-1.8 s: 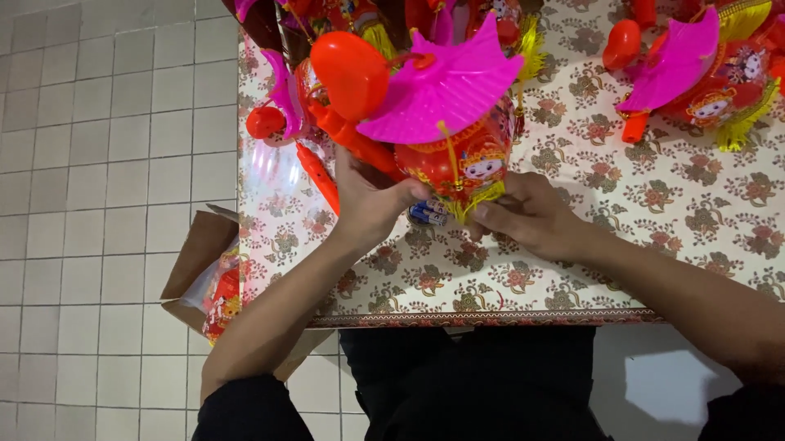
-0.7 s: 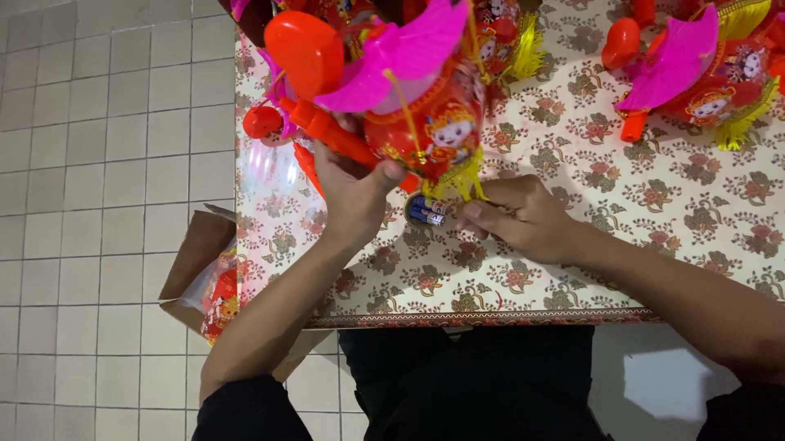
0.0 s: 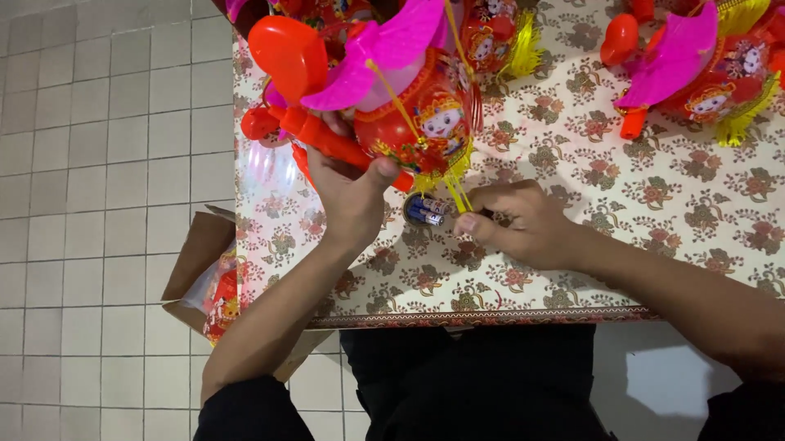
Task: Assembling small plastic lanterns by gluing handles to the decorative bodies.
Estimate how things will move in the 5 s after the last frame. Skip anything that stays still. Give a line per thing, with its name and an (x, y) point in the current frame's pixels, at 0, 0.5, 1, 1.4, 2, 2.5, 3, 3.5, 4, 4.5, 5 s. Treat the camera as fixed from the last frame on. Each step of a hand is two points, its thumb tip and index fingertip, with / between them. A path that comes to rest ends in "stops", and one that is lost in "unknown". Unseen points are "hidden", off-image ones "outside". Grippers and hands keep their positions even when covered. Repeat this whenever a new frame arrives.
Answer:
red lantern with pink roof: (402, 96) (439, 129) (450, 125) (449, 125) (510, 94) (487, 85) outside outside (557, 18) outside outside
orange lantern handle: (341, 147) (359, 163) (368, 171) (367, 164) (378, 122) (347, 119) (448, 40) (489, 22) (517, 53) (767, 129) (767, 129)
left hand: (385, 166)/(341, 126) (437, 200)/(385, 123) (447, 198)/(390, 121) (429, 189)/(378, 137) (364, 129)/(401, 115) (340, 110)/(368, 116) (468, 48)/(462, 33) (510, 40)/outside (519, 49)/outside (482, 107)/(477, 74) (414, 113)/(404, 114)
right hand: (461, 217)/(469, 232) (463, 214)/(458, 213) (485, 218)/(505, 180) (495, 184)/(512, 150) (536, 140)/(553, 75) (498, 135)/(538, 52) (539, 34)/outside (541, 28)/outside (557, 50)/(590, 5) (523, 93)/(527, 68) (448, 85)/(453, 34)

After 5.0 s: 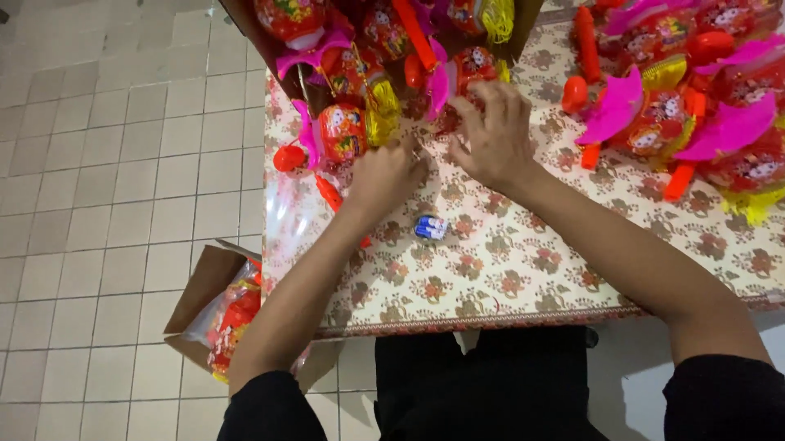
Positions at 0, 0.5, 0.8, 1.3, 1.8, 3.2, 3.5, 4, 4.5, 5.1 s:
red lantern with pink roof: (467, 76) (468, 106) (502, 120) (556, 143) (522, 125) (540, 112) stops
orange lantern handle: (413, 32) (413, 32) (413, 32) (431, 175) (430, 145) (460, 213) (459, 196) stops
orange handle cap: hidden hidden hidden hidden (443, 125) (487, 215) (487, 196) stops
left hand: (423, 155)/(414, 156) (427, 171)/(420, 161) (425, 166)/(414, 162) (452, 179)/(442, 168) (430, 160)/(434, 159) (457, 209)/(460, 201) (466, 209)/(463, 192) (474, 222)/(462, 179) (474, 233)/(466, 187) (463, 212)/(459, 188)
right hand: (450, 134)/(455, 96) (456, 142)/(487, 79) (495, 143)/(525, 88) (624, 151)/(580, 125) (511, 153)/(543, 100) (485, 232)/(495, 205) (479, 212)/(486, 185) (475, 215)/(481, 184) stops

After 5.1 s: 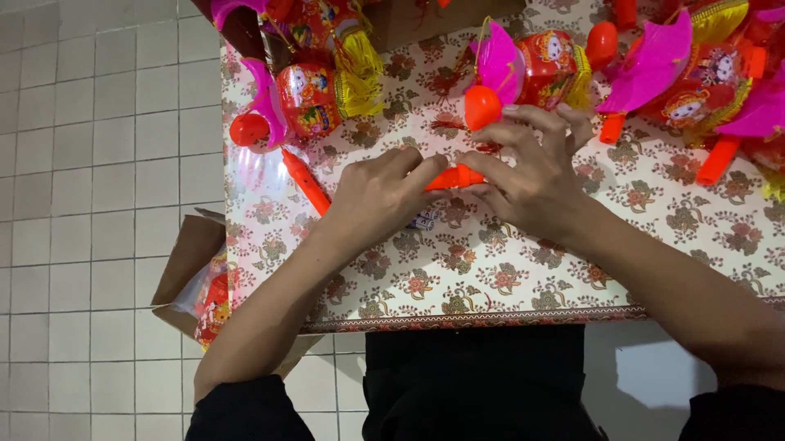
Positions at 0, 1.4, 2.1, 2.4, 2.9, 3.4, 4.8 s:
orange lantern handle: (435, 181) (433, 172) (435, 164) (432, 157) (438, 164) (443, 163) (412, 161)
orange handle cap: (470, 175) hidden hidden (427, 178) (427, 178) hidden (465, 160)
blue and white batteries: (423, 219) (423, 219) (416, 218) (466, 174) (469, 170) (490, 181) (423, 162)
left hand: (445, 194)/(440, 165) (426, 173)/(440, 157) (436, 170)/(442, 147) (427, 160)/(436, 139) (433, 168)/(442, 149) (438, 171)/(447, 152) (435, 165)/(423, 158)
right hand: (456, 192)/(465, 157) (452, 200)/(458, 178) (446, 223)/(427, 218) (489, 178)/(486, 165) (494, 177)/(480, 162) (506, 187)/(522, 180) (464, 170)/(462, 150)

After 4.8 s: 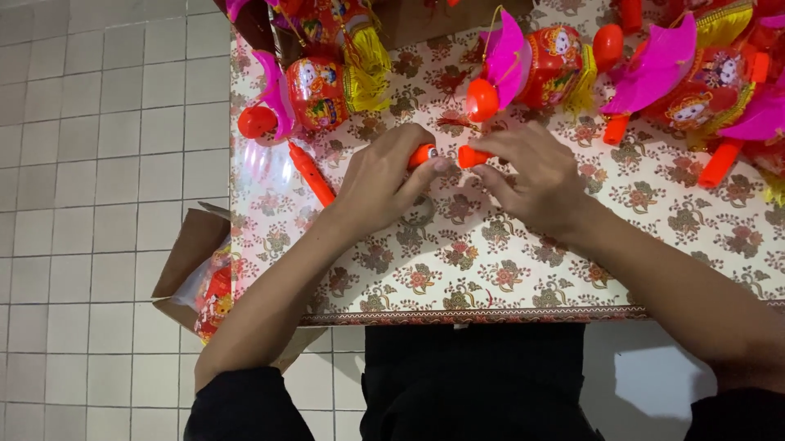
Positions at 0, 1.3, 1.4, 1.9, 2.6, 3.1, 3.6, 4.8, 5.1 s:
orange lantern handle: (420, 156) (449, 173) (446, 172) (435, 171) (440, 169) (439, 162) (437, 160) (439, 170) (443, 166)
orange handle cap: (472, 156) (469, 174) (469, 171) (478, 170) (483, 166) (482, 158) (480, 159) (477, 169) (482, 166)
left hand: (443, 159)/(431, 153) (453, 183)/(459, 160) (453, 183)/(458, 156) (453, 190)/(450, 161) (447, 178)/(443, 154) (445, 173)/(443, 150) (445, 173)/(437, 152) (449, 183)/(439, 158) (448, 175)/(440, 150)
right hand: (471, 166)/(470, 146) (470, 174)/(464, 167) (478, 171)/(469, 163) (479, 179)/(476, 162) (486, 176)/(484, 159) (485, 166)/(484, 150) (483, 168)/(484, 152) (474, 179)/(485, 167) (480, 178)/(484, 162)

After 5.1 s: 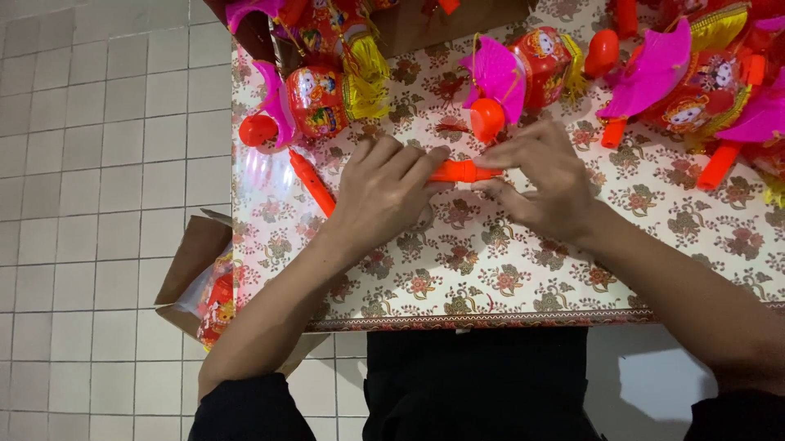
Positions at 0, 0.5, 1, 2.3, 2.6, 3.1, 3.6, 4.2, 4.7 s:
red lantern with pink roof: (530, 69) (524, 82) (516, 106) (548, 122) (553, 125) (526, 116) (514, 112) (504, 107) (511, 68)
orange lantern handle: (442, 172) (401, 137) (397, 115) (394, 112) (396, 122) (387, 120) (388, 109) (398, 136) (434, 164)
orange handle cap: (481, 172) (424, 104) (406, 85) (399, 81) (405, 95) (392, 79) (394, 76) (423, 113) (461, 156)
left hand: (447, 181)/(439, 157) (422, 149)/(405, 124) (390, 127)/(406, 96) (391, 128)/(415, 104) (390, 134)/(413, 147) (385, 132)/(405, 94) (382, 123)/(412, 110) (406, 147)/(412, 118) (438, 171)/(435, 154)
right hand: (479, 184)/(482, 167) (507, 131)/(538, 40) (556, 88)/(539, 82) (618, 98)/(543, 68) (592, 93)/(529, 75) (577, 89)/(530, 104) (545, 101)/(545, 71) (489, 147)/(502, 85) (517, 130)/(517, 108)

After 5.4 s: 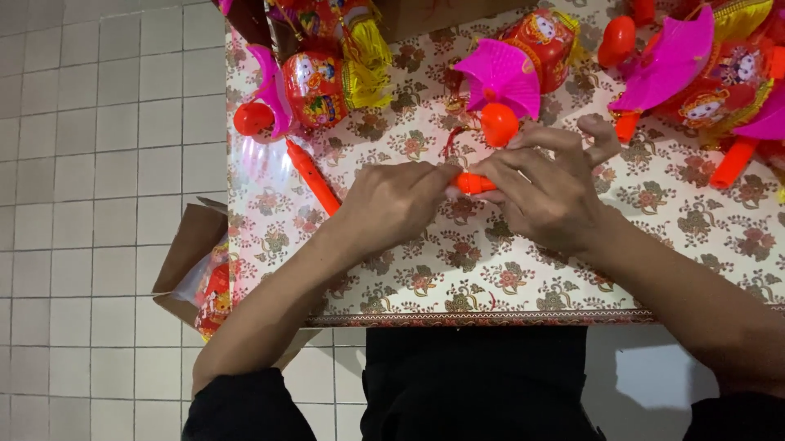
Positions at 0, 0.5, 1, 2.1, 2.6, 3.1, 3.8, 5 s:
orange lantern handle: (456, 183) (453, 178) (452, 184) (448, 185) (450, 172) (442, 177) (399, 132) (395, 154)
orange handle cap: (480, 184) (481, 176) (478, 181) (477, 183) (487, 168) (481, 179) (441, 187) hidden
blue and white batteries: hidden hidden hidden hidden (468, 172) (470, 178) (437, 218) (470, 198)
left hand: (449, 176)/(454, 174) (451, 188)/(448, 165) (453, 196)/(452, 168) (467, 215)/(461, 164) (446, 179)/(442, 169) (454, 188)/(452, 168) (416, 139)/(411, 108) (455, 179)/(464, 185)
right hand: (471, 180)/(482, 168) (470, 192)/(481, 166) (470, 189)/(482, 174) (468, 188)/(476, 180) (484, 175)/(484, 168) (460, 194)/(469, 161) (444, 229)/(449, 211) (472, 188)/(446, 181)

